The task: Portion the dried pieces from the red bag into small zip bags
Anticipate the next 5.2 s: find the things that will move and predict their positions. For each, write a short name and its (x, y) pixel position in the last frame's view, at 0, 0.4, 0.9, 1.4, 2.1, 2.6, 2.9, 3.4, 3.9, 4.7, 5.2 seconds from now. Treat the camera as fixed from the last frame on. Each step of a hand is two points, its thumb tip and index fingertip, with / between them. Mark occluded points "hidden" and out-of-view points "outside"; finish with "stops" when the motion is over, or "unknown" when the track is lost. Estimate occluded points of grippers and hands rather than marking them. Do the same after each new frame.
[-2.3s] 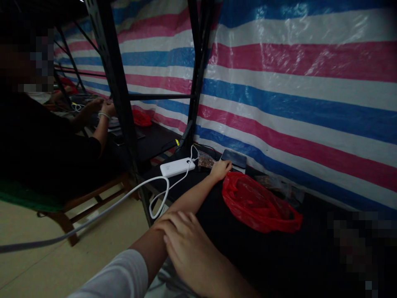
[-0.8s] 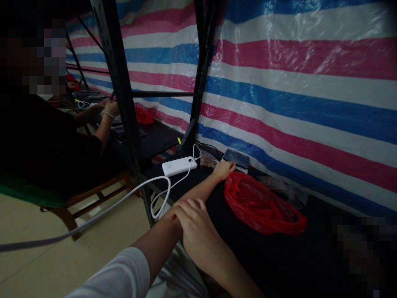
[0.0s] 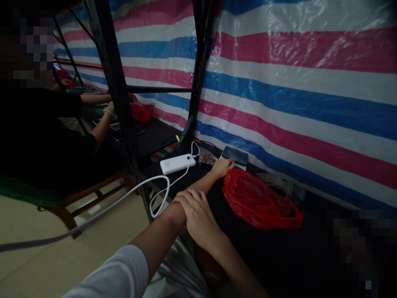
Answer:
small clear zip bag: (205, 156) (205, 156) hidden hidden (265, 164) (264, 180) (262, 183) (262, 184) (269, 184) (267, 180) (255, 180)
left hand: (234, 162)/(233, 166) (234, 163)/(233, 167) (221, 149)/(220, 143) (207, 150)/(207, 151) (276, 159)/(268, 162) (275, 177)/(270, 180) (273, 178)/(268, 182) (273, 177)/(265, 179) (275, 183)/(269, 190) (263, 170)/(259, 171) (256, 174)/(256, 166)
right hand: (187, 207)/(174, 202) (184, 223)/(170, 229) (194, 226)/(181, 242) (259, 194)/(249, 193) (285, 180)/(276, 169) (266, 182)/(266, 179) (271, 184)/(264, 181) (271, 182)/(265, 180) (279, 183)/(272, 180) (284, 182)/(281, 181) (272, 183)/(267, 179)

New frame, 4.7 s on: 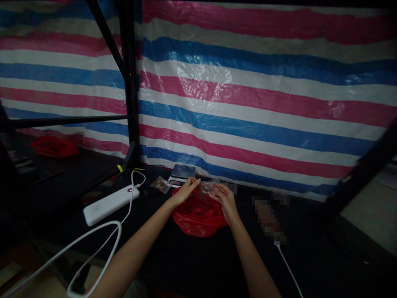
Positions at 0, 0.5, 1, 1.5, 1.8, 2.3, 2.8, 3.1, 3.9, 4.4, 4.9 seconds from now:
small clear zip bag: (207, 188) (199, 191) (201, 200) (201, 199) (201, 199) (195, 197) (192, 195) (192, 196) (194, 196) (197, 188) (196, 187)
left hand: (199, 181)/(198, 182) (194, 187)/(195, 178) (199, 194)/(201, 187) (196, 188)/(199, 189) (196, 189)/(197, 179) (190, 195)/(189, 194) (188, 189)/(187, 190) (189, 189)/(188, 190) (188, 186)/(188, 187) (190, 197)/(190, 187) (187, 191)/(187, 191)
right hand: (214, 187)/(214, 185) (207, 190)/(204, 187) (205, 193)/(207, 189) (207, 191)/(206, 189) (208, 191)/(206, 189) (203, 193)/(202, 191) (196, 200)/(196, 199) (196, 199)/(196, 199) (201, 195)/(201, 196) (204, 192)/(205, 194) (200, 197)/(200, 198)

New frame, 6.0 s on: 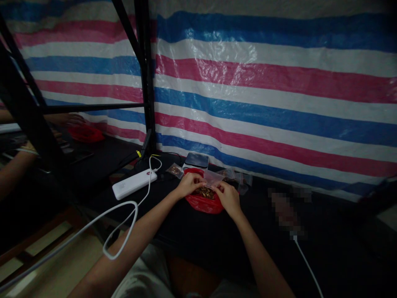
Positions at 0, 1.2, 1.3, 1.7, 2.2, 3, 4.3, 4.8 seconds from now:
small clear zip bag: (212, 180) (204, 180) (208, 187) (211, 198) (211, 199) (211, 198) (217, 194) (219, 194)
left hand: (206, 184)/(205, 184) (207, 173)/(208, 172) (211, 179)/(213, 177) (211, 185)/(216, 184) (212, 183)/(217, 186) (212, 184)/(217, 186) (222, 206)/(224, 201) (226, 205)/(225, 207)
right hand: (214, 186)/(213, 187) (213, 184)/(219, 172) (216, 181)/(222, 168) (210, 181)/(202, 180) (210, 182)/(203, 180) (211, 185)/(207, 181) (218, 182)/(217, 181) (224, 179)/(222, 177)

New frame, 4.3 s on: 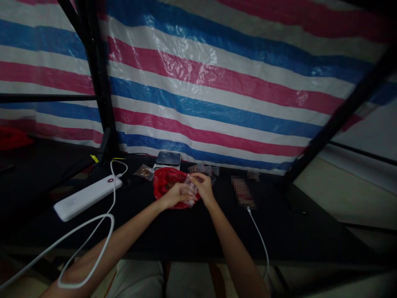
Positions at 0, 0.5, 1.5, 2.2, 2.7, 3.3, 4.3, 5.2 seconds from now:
small clear zip bag: (190, 190) (192, 189) (277, 205) stops
small clear zip bag: (253, 175) (253, 175) hidden (191, 174) (184, 178) (186, 175) (192, 176) (194, 177)
left hand: (194, 200)/(196, 195) (197, 198)/(197, 200) (167, 177)/(166, 176) (184, 179)/(187, 178) (188, 171)/(181, 178) (188, 178)/(186, 180) unknown
right hand: (190, 178)/(188, 178) (195, 174)/(193, 173) (252, 174)/(250, 174) (195, 176)/(194, 172) (196, 175)/(198, 169) (191, 182)/(185, 182) (193, 179)/(190, 183) (193, 179)/(193, 171)

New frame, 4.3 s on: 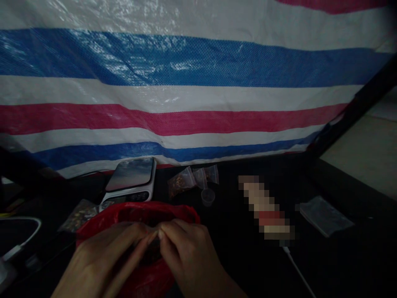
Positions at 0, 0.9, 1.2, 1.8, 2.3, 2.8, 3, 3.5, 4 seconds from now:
small clear zip bag: (154, 238) (144, 266) (141, 259) (112, 270) (139, 243) (135, 256) (132, 268) outside outside
right hand: (163, 235)/(156, 246) (160, 237)/(161, 211) (169, 226)/(164, 208) (167, 212)/(156, 221) (162, 224)/(166, 205) (160, 225)/(163, 203) (158, 227)/(162, 205) (141, 255)/(149, 213) (150, 242)/(143, 232)

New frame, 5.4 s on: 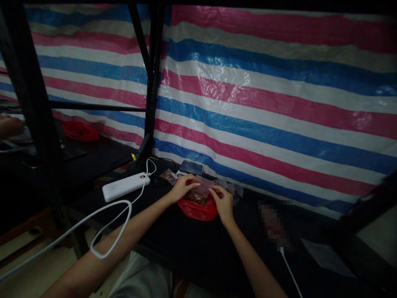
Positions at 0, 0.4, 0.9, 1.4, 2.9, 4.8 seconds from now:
small clear zip bag: (202, 189) (201, 191) (206, 190) (205, 188) (201, 206) hidden
left hand: (201, 185)/(201, 185) (199, 185)/(197, 186) (201, 189)/(198, 188) (202, 192)/(198, 189) (199, 196)/(201, 196) (174, 181)/(174, 179)
right hand: (211, 189)/(209, 189) (210, 189)/(210, 189) (210, 191)/(211, 188) (209, 194)/(209, 193) (205, 198)/(203, 198) unknown

